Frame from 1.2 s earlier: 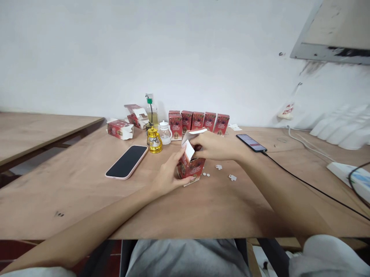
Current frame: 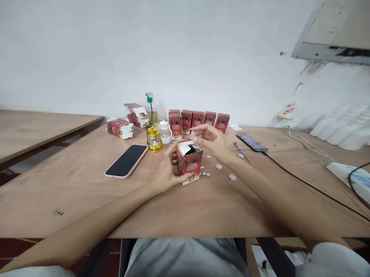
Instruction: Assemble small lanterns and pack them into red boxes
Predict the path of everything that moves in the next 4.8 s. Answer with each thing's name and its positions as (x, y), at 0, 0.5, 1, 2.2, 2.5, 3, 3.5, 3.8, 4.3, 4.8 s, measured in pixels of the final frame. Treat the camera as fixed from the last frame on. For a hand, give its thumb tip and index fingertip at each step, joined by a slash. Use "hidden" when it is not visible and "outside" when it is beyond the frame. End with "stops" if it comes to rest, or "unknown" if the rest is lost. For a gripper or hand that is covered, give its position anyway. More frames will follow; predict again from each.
red lantern box: (190, 162) (188, 163) (190, 161) (192, 126) stops
shiny gold mini lantern: (154, 139) (154, 139) (154, 139) (164, 136) (204, 158) (223, 149) (217, 152) (217, 151) (215, 151) (213, 153)
left hand: (191, 174)/(178, 142) (192, 175)/(185, 150) (195, 179)/(189, 150) (165, 133)/(158, 123) (196, 140)/(198, 144) (208, 175)/(198, 168) (206, 171)/(203, 172) (202, 158)/(198, 163) (202, 138)/(200, 144) (197, 140)/(200, 140)
right hand: (192, 138)/(191, 133) (194, 151)/(188, 149) (191, 166)/(184, 143) (203, 158)/(202, 145) (195, 171)/(205, 152) (211, 152)/(218, 142) (208, 156)/(211, 145) (208, 155)/(211, 144) (206, 157)/(208, 146) (205, 158)/(207, 147)

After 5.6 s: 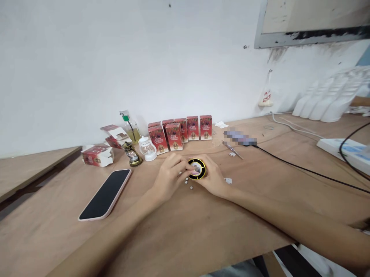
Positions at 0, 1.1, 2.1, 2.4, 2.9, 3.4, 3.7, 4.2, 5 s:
shiny gold mini lantern: (197, 169) (202, 159) (198, 168) (198, 169) (199, 165) (201, 162) (200, 163) (198, 166) (194, 174)
left hand: (195, 170)/(194, 172) (207, 185)/(200, 179) (191, 168)/(192, 168) (194, 171)/(196, 169) (189, 169)/(186, 167) (199, 190)/(193, 186) (197, 187)/(192, 185) (189, 174)/(187, 176) (189, 174)/(190, 173)
right hand: (190, 173)/(190, 162) (196, 166)/(200, 153) (192, 173)/(192, 161) (192, 173)/(192, 162) (193, 171)/(194, 159) (194, 169)/(197, 156) (194, 169)/(197, 157) (194, 172)/(193, 160) (189, 178)/(187, 167)

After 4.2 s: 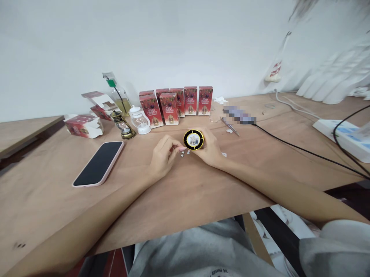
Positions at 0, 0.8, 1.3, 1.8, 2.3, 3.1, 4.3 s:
shiny gold mini lantern: (194, 139) (189, 147) (189, 145) (191, 141) (218, 117) (189, 147) (187, 154)
small white battery cover: (224, 155) (224, 155) (224, 155) (224, 155) (223, 155) (170, 152) (179, 156)
left hand: (184, 147)/(181, 149) (184, 147)/(185, 145) (183, 148)/(187, 147) (191, 158)/(190, 145) (225, 161)/(223, 153) (168, 144)/(171, 155) (177, 157)/(183, 155)
right hand: (189, 145)/(188, 133) (184, 151)/(182, 140) (184, 149)/(182, 139) (188, 146)/(186, 134) (209, 121)/(217, 112) (185, 154)/(188, 137) (180, 162)/(182, 147)

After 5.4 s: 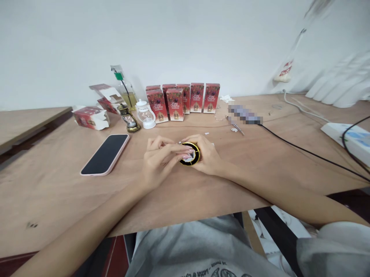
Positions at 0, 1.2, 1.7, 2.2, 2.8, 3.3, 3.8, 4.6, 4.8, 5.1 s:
shiny gold mini lantern: (190, 153) (190, 153) (190, 154) (189, 155) (190, 158) (193, 146) (189, 150) (176, 140) (171, 139) (170, 138)
left hand: (186, 154)/(189, 150) (186, 154)/(186, 148) (186, 152)/(184, 146) (188, 152)/(186, 146) (190, 157)/(188, 148) (192, 165)/(191, 150) (192, 174)/(197, 168) (159, 131)/(166, 130) (156, 133)/(165, 131) (155, 133)/(163, 131)

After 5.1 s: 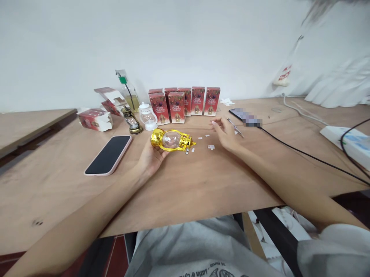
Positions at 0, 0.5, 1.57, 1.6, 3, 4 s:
right hand: (212, 124)/(210, 123) (203, 136)/(207, 136) (191, 148)/(195, 147) (190, 150)/(195, 148) (191, 150)/(196, 149) (195, 151)/(196, 151)

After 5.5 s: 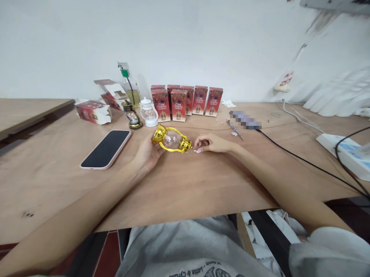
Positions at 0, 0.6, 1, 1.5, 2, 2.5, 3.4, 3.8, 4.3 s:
shiny gold mini lantern: (172, 139) (172, 139) (172, 139) (171, 139) (172, 139) (171, 139) (157, 140) (167, 140) (171, 149)
small white battery cover: hidden hidden hidden hidden hidden hidden hidden (168, 140) (181, 150)
small white plastic tab: (197, 151) (197, 151) (197, 151) (198, 149) (198, 149) (200, 151) (195, 146) (193, 143) (186, 153)
left hand: (158, 132)/(164, 130) (158, 133)/(164, 131) (158, 133)/(164, 131) (157, 132)/(163, 130) (158, 131)/(163, 130) (157, 129)/(161, 128) (141, 122)/(154, 130) (177, 144)/(174, 134) (175, 146)/(179, 140)
right hand: (196, 152)/(195, 150) (196, 153)/(196, 150) (196, 152)/(195, 150) (198, 150)/(199, 150) (199, 154)/(198, 144) (200, 158)/(196, 147) (208, 174)/(200, 175) (195, 145)/(192, 147) (189, 154)/(191, 160)

